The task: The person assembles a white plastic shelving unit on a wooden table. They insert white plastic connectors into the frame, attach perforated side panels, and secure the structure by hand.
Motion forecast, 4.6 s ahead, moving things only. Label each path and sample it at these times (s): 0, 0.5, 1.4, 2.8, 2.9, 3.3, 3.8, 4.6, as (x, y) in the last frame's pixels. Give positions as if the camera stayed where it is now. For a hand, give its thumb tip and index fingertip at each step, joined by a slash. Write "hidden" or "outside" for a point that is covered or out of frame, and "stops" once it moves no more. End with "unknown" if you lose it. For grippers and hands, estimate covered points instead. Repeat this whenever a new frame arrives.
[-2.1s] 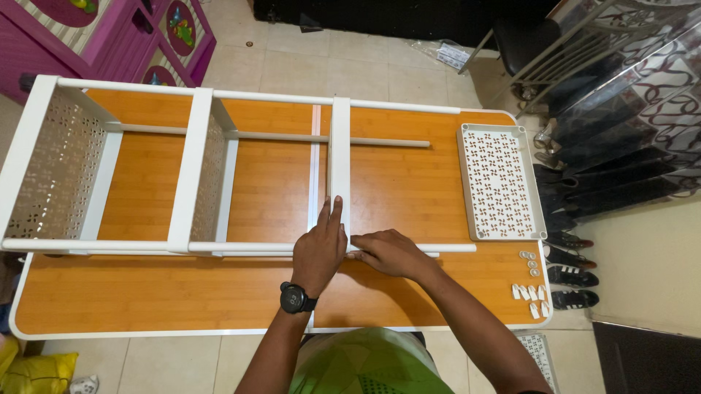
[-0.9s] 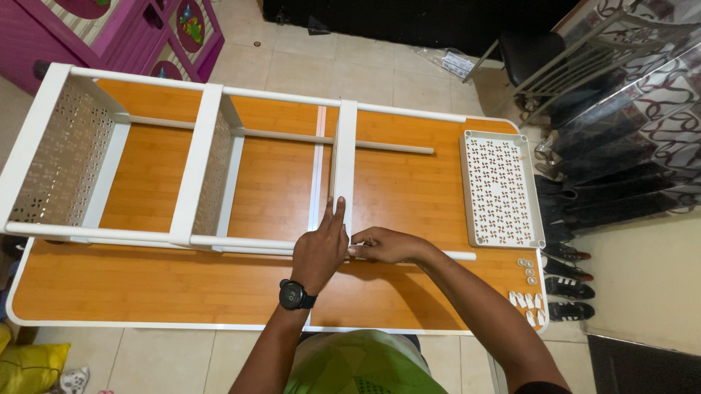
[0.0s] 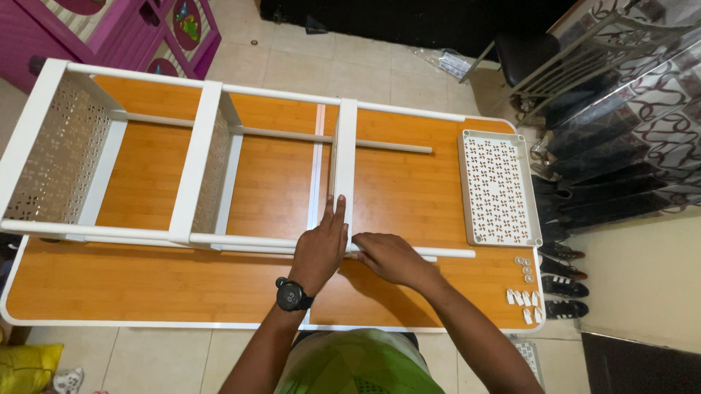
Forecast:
white plastic rod: (414, 252) (415, 251) (415, 253) (450, 241) (456, 228) (480, 209) (456, 199) (455, 195)
left hand: (347, 226)/(341, 195) (344, 228)/(341, 197) (345, 228)/(340, 197) (456, 251)/(451, 241) (461, 241)/(455, 232) (487, 228)/(482, 199) (464, 221)/(466, 197) (462, 213)/(462, 191)
right hand: (355, 258)/(357, 246) (356, 256)/(361, 251) (351, 255)/(358, 255) (457, 230)/(462, 221) (458, 235)/(461, 228) (476, 214)/(477, 210) (451, 205)/(452, 202) (451, 200)/(449, 197)

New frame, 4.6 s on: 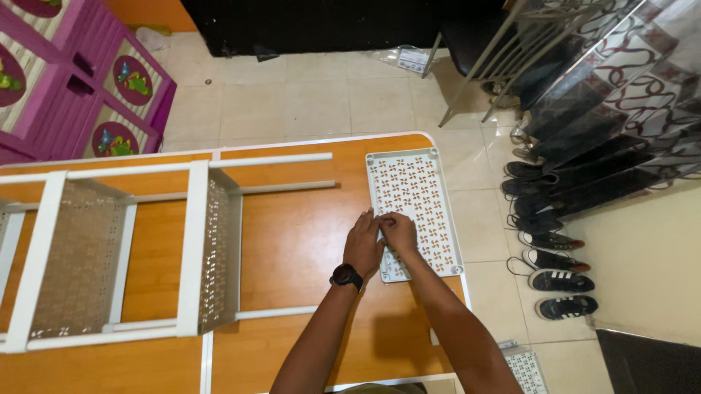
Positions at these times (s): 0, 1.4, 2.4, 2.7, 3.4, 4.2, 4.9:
white plastic shelving unit: (79, 258) (76, 247) (28, 266) outside outside outside outside
white plastic rod: (284, 312) (305, 301) (299, 331) (293, 340) (276, 328) (287, 311) (294, 307)
left hand: (380, 241)/(377, 217) (226, 328)/(222, 304) (206, 352)/(200, 335) (183, 370)/(179, 354) (136, 362)/(133, 346) (149, 351)/(132, 291) (159, 349)/(147, 290)
right hand: (382, 223)/(381, 220) (244, 319)/(245, 311) (215, 349)/(225, 341) (195, 364)/(216, 359) (157, 350)/(182, 343) (175, 346)/(190, 325) (186, 344)/(201, 328)

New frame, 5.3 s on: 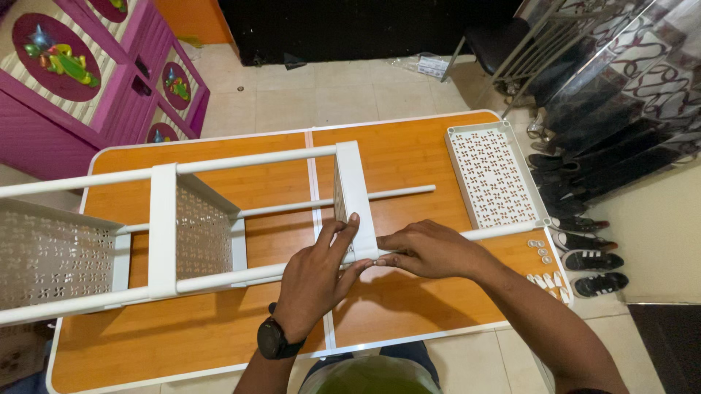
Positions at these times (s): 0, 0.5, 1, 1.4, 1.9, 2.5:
white plastic rod: (461, 236) (463, 236) (464, 237) (460, 238) (460, 239) (442, 251)
right hand: (383, 264)/(380, 252) (381, 264)/(377, 253) (383, 259)/(387, 251) (382, 258)/(377, 252) (383, 256)/(380, 258) (429, 194)/(418, 192)

